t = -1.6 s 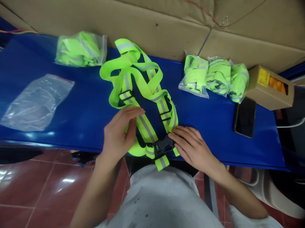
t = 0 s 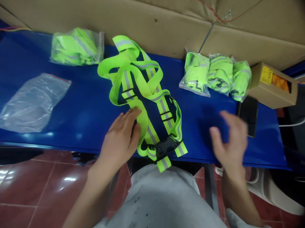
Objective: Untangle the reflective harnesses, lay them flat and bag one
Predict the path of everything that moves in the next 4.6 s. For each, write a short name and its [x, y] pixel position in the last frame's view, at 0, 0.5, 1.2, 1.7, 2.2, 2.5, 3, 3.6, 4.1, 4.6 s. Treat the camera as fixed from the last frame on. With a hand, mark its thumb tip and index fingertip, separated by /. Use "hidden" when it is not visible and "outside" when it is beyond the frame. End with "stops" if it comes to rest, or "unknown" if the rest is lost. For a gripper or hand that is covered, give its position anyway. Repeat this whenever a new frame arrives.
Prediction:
left hand: [138, 125]/[144, 112] [143, 133]/[145, 118] [146, 143]/[149, 126] [151, 143]/[154, 128] [150, 141]/[154, 128] [151, 143]/[154, 129] [151, 143]/[155, 130] [152, 143]/[155, 129] [156, 151]/[157, 134] [158, 149]/[159, 135]

